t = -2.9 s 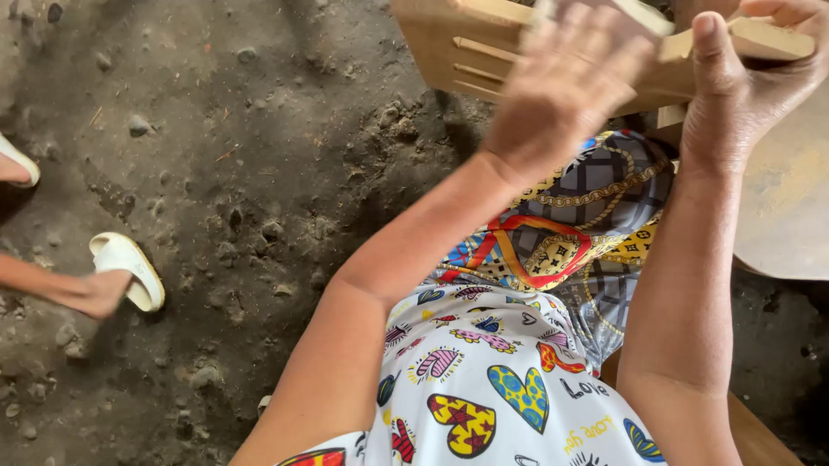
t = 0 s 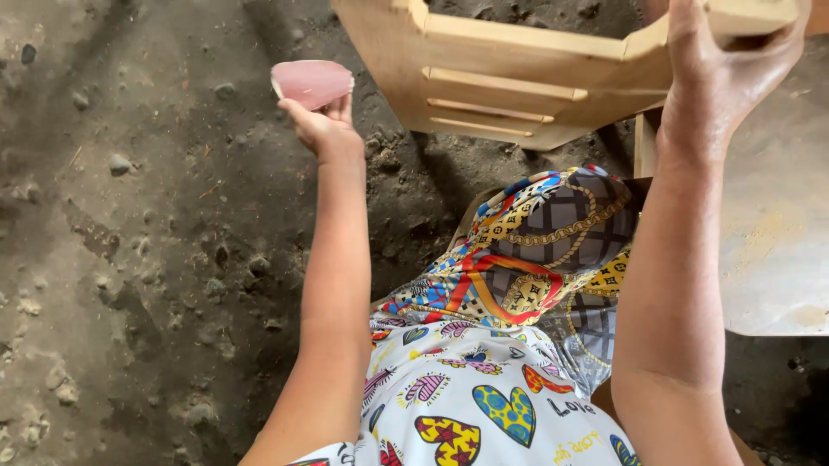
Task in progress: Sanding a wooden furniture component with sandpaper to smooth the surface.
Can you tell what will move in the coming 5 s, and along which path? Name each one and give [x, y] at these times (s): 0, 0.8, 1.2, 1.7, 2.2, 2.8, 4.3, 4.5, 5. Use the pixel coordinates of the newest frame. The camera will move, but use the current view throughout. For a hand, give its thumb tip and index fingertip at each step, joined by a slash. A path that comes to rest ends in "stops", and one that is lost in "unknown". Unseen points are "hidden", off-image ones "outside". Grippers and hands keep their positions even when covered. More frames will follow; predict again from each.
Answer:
slatted wooden furniture panel: hidden [534, 105] [553, 77] [796, 207] outside outside [768, 219] [780, 222] [816, 249]
folded reddish sandpaper: [312, 83] outside outside hidden hidden hidden [492, 46] [494, 53] [537, 70]
left hand: [280, 107]/[293, 99] [333, 66]/[350, 50] outside outside outside outside [453, 41]/[463, 30] [450, 54]/[466, 34] [484, 78]/[503, 64]

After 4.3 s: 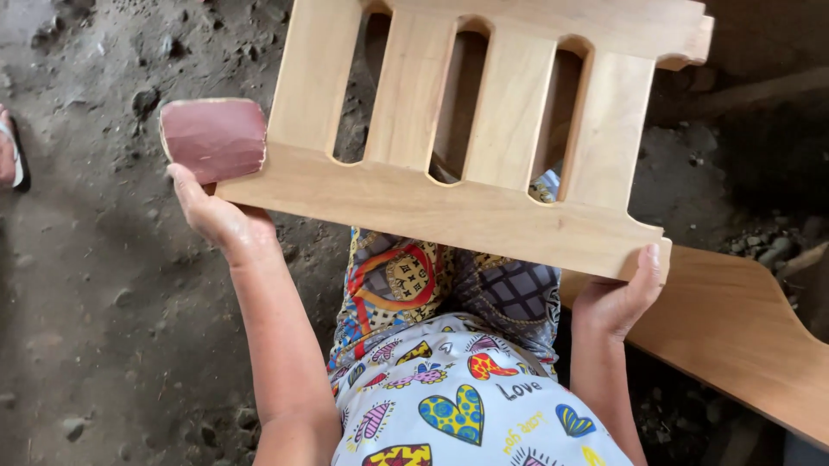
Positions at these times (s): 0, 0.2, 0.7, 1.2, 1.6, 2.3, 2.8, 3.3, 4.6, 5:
slatted wooden furniture panel: [464, 114] [469, 110] [496, 112] [489, 121] [499, 122] [505, 123] [510, 114] [489, 129] [490, 123] [489, 122]
folded reddish sandpaper: [214, 138] [215, 143] [252, 133] [254, 108] [338, 162] [330, 174] [511, 219] [376, 174] [597, 201] [509, 212]
left hand: [175, 157]/[185, 143] [174, 168]/[186, 145] [212, 165]/[229, 145] [270, 162]/[248, 120] [358, 197]/[356, 160] [377, 215]/[378, 187] [536, 282]/[545, 248] [433, 208]/[430, 182] [338, 161]/[325, 136] [328, 155]/[314, 130]
right hand: [657, 238]/[655, 228] [669, 234]/[667, 222] [688, 250]/[686, 224] [713, 272]/[760, 267] [583, 240]/[584, 247] [710, 249]/[706, 245] [709, 259]/[720, 293] [634, 257]/[647, 253] [580, 235]/[581, 223] [496, 257]/[498, 238]

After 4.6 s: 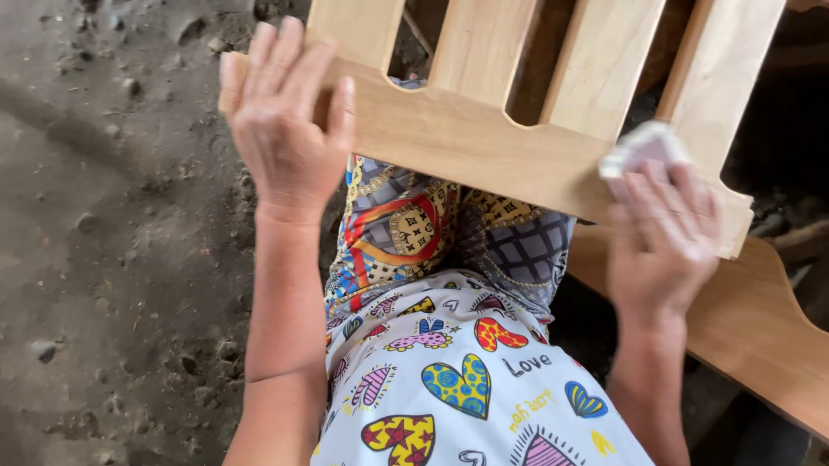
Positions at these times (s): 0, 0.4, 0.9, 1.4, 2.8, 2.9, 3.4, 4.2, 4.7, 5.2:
slatted wooden furniture panel: [544, 45] [543, 45] [543, 48] [543, 44] [429, 23] [419, 30] [412, 29] [431, 35] [452, 37] [516, 46]
folded reddish sandpaper: [646, 158] [545, 162] [730, 192] [631, 157] [307, 85] [365, 111] [319, 100] [380, 123] [532, 139] [436, 139]
left hand: [347, 76]/[332, 41] [336, 67]/[318, 30] [322, 63]/[320, 26] [320, 67]/[320, 31] [229, 73]/[236, 29] [226, 78]/[246, 44] [222, 79]/[246, 51] [226, 79]/[248, 52] [239, 81]/[235, 49] [388, 105]/[386, 64]
right hand: [619, 196]/[622, 181] [522, 212]/[528, 191] [695, 214]/[696, 198] [613, 194]/[609, 183] [323, 139]/[291, 104] [376, 154]/[348, 122] [327, 143]/[298, 117] [383, 160]/[356, 135] [534, 179]/[512, 151] [426, 187]/[404, 149]

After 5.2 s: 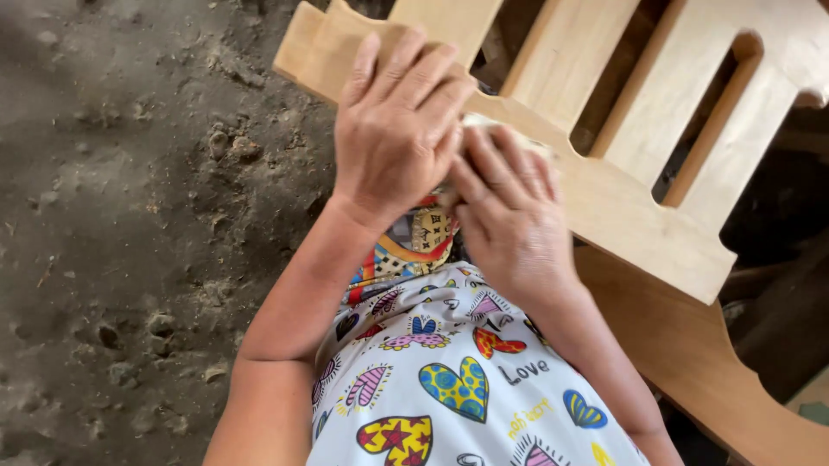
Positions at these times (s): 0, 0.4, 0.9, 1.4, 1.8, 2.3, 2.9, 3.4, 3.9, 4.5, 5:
slatted wooden furniture panel: [609, 78] [621, 76] [626, 85] [613, 64] [611, 79] [610, 69] [607, 65] [611, 62] [585, 59] [622, 60] [644, 49]
folded reddish sandpaper: [499, 149] [707, 249] [622, 189] [588, 149] [509, 126] [475, 96] [579, 185] [402, 25] [487, 125] [525, 120] [656, 100]
left hand: [453, 102]/[468, 59] [450, 89]/[470, 63] [451, 90]/[471, 62] [459, 87]/[468, 48] [362, 48]/[371, 4] [354, 56]/outside [293, 17]/outside [263, 22]/[323, 3] [263, 18]/outside [300, 23]/outside [520, 109]/[539, 73]
right hand: [476, 194]/[463, 152] [695, 271]/[697, 238] [602, 225]/[600, 191] [565, 189]/[559, 155] [487, 179]/[481, 128] [452, 144]/[437, 102] [557, 225]/[551, 184] [374, 79]/[349, 21] [463, 175]/[442, 134] [496, 174]/[482, 129] [638, 130]/[642, 84]

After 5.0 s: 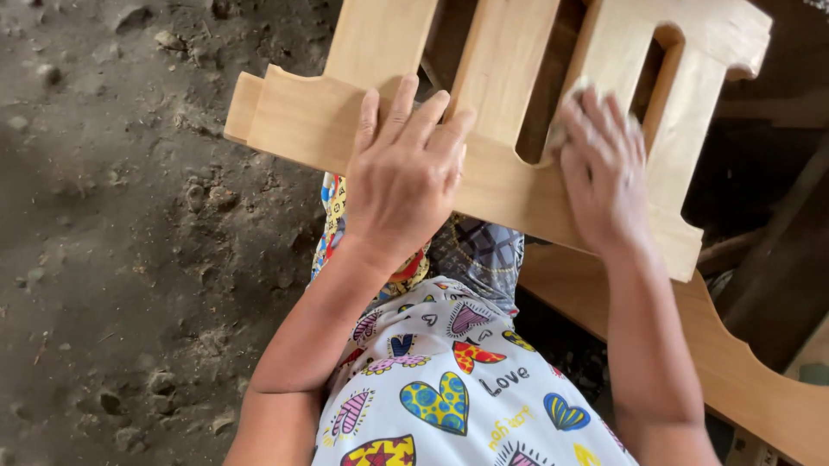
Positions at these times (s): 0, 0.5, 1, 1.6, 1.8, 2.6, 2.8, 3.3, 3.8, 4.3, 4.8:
folded reddish sandpaper: [583, 114] [586, 156] [633, 29] [610, 115] [614, 101] [590, 152] [604, 98] [585, 151] [614, 27] [624, 158] [603, 190]
left hand: [454, 143]/[463, 110] [461, 145]/[465, 115] [462, 146]/[466, 116] [489, 166]/[488, 98] [519, 165]/[532, 85] [542, 231]/[539, 142] [539, 234]/[536, 149] [540, 236]/[534, 160] [545, 232]/[530, 187] [563, 224]/[548, 124] [663, 176]/[646, 169]
right hand: [572, 143]/[568, 101] [571, 191]/[566, 149] [623, 54]/[623, 10] [601, 143]/[592, 106] [607, 129]/[604, 90] [574, 182]/[568, 140] [589, 126]/[583, 85] [569, 174]/[565, 133] [598, 56]/[602, 13] [609, 168]/[619, 144] [647, 177]/[633, 154]

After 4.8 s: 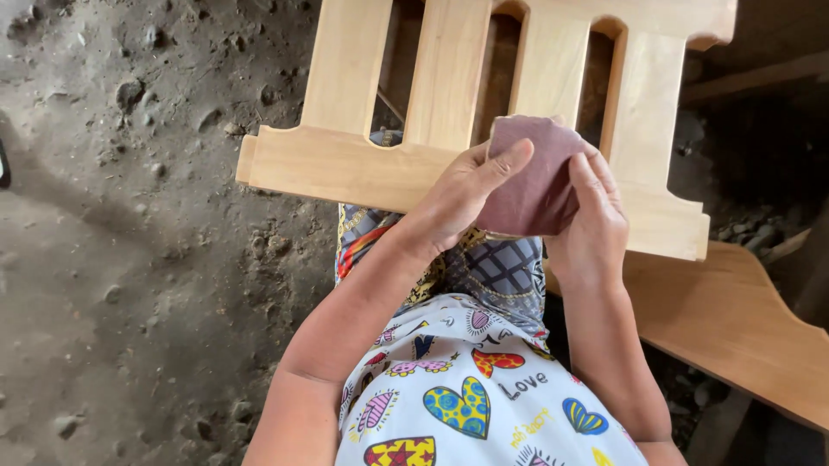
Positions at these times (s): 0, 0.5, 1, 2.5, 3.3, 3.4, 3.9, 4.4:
folded reddish sandpaper: [531, 176] [436, 135] [456, 40] [431, 75] [429, 133] [423, 159] [451, 36] [440, 59]
left hand: [540, 150]/[556, 150] [454, 157]/[478, 121] [470, 74]/[493, 37] [459, 102]/[473, 65] [457, 160]/[471, 118] [459, 179]/[468, 146] [488, 62]/[492, 41] [467, 78]/[484, 51]
right hand: [583, 158]/[569, 140] [509, 192]/[513, 155] [507, 193]/[506, 164] stops

